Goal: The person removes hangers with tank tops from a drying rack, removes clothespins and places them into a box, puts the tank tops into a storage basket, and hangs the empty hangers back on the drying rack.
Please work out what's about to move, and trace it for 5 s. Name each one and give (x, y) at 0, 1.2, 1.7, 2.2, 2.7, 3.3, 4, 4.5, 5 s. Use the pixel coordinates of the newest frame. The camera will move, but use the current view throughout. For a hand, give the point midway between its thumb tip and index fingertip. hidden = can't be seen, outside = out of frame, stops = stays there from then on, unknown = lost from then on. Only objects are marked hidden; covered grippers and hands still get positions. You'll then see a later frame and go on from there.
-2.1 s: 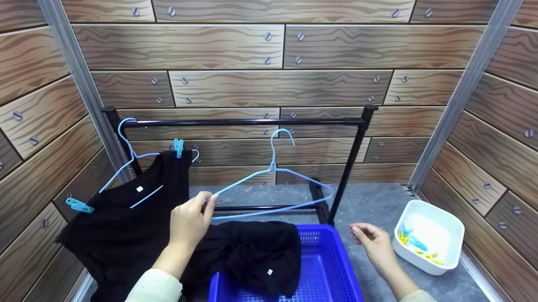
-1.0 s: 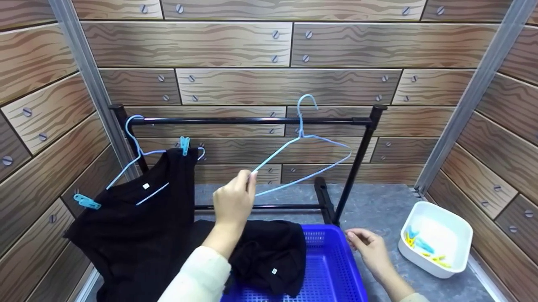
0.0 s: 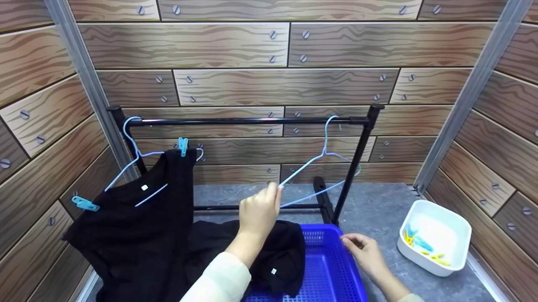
left hand: (284, 194) (291, 212) (274, 198) (250, 196) (230, 196) (176, 185) (153, 187) (140, 191) (118, 193)
right hand: (347, 239) (355, 197) (351, 162) (351, 133) (352, 133) (346, 135) stops

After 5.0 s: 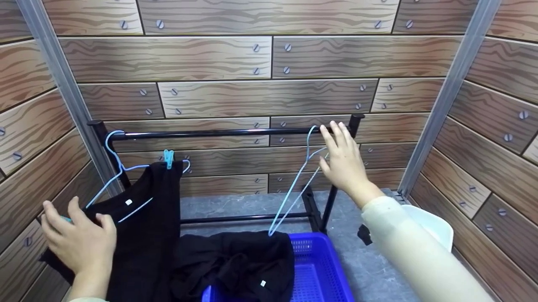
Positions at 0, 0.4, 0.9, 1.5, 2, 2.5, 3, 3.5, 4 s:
light blue wire hanger: (125, 183) (125, 183) (128, 182) (136, 182) (139, 182) (141, 182) (140, 180) (140, 175) (145, 166)
black tank top: (134, 242) (134, 242) (135, 241) (142, 241) (144, 241) (146, 240) (145, 239) (145, 236) (151, 229)
turquoise clothespin: (168, 159) (168, 159) (168, 159) (178, 159) (179, 159) (182, 158) (185, 157) (188, 150) (195, 138)
turquoise clothespin: (66, 220) (66, 220) (66, 220) (83, 209) (90, 205) (92, 203) (88, 202) (85, 200) (89, 194)
left hand: (100, 209) (87, 219) (91, 230) (98, 220) (104, 217) (106, 215) (102, 214) (100, 210) (107, 204)

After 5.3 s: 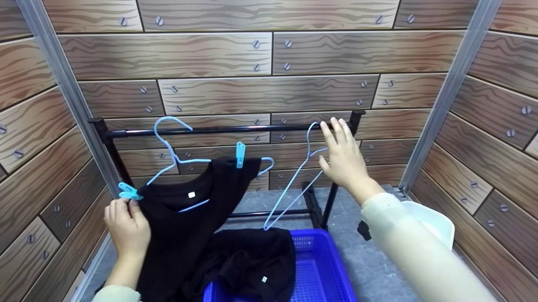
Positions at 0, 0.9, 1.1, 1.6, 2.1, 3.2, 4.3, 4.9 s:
light blue wire hanger: (183, 174) (225, 171) (238, 178) (245, 190) (260, 213) (267, 230) (272, 232) (273, 233)
black tank top: (181, 231) (224, 231) (236, 236) (245, 243) (253, 258) (254, 267) stops
turquoise clothespin: (240, 154) (286, 150) (298, 159) (305, 172) (321, 205) (318, 226) (319, 235) (320, 235)
turquoise clothespin: (129, 192) (179, 187) (190, 191) (199, 202) (212, 217) (222, 232) (226, 229) (227, 229)
left hand: (147, 202) (196, 197) (207, 202) (215, 212) (225, 227) (232, 241) (234, 236) (234, 236)

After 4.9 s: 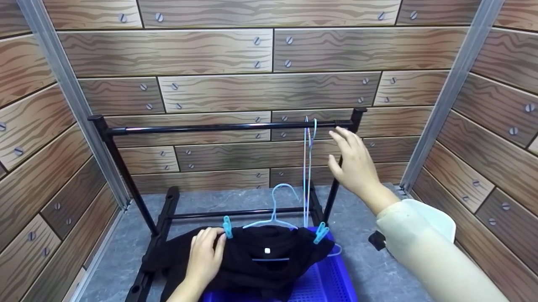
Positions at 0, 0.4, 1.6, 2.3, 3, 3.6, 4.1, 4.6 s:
turquoise clothespin: (320, 233) (321, 233) (323, 238) (324, 238) (322, 243) (322, 245) (324, 240) (324, 240)
right hand: (336, 148) (338, 160) (330, 198) (328, 209) (323, 226) (324, 237) (328, 240) (332, 240)

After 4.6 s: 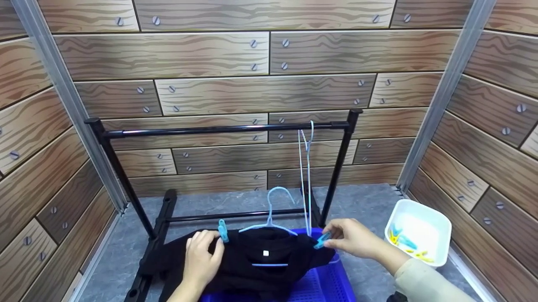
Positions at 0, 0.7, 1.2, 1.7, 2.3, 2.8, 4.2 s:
turquoise clothespin: (322, 241) (327, 233) (331, 233) (330, 230) (334, 228) (340, 221) (401, 215)
right hand: (330, 241) (337, 232) (341, 232) (338, 231) (343, 230) (349, 223) (405, 215)

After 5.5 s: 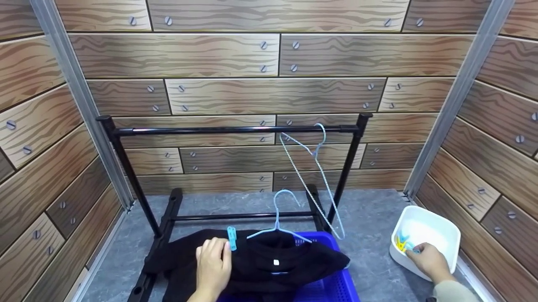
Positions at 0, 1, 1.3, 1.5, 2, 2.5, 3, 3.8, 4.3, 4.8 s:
right hand: (413, 252) (409, 251) (409, 251) (410, 251) (414, 247) (411, 239) (408, 225) (391, 202) (376, 193) (357, 187)

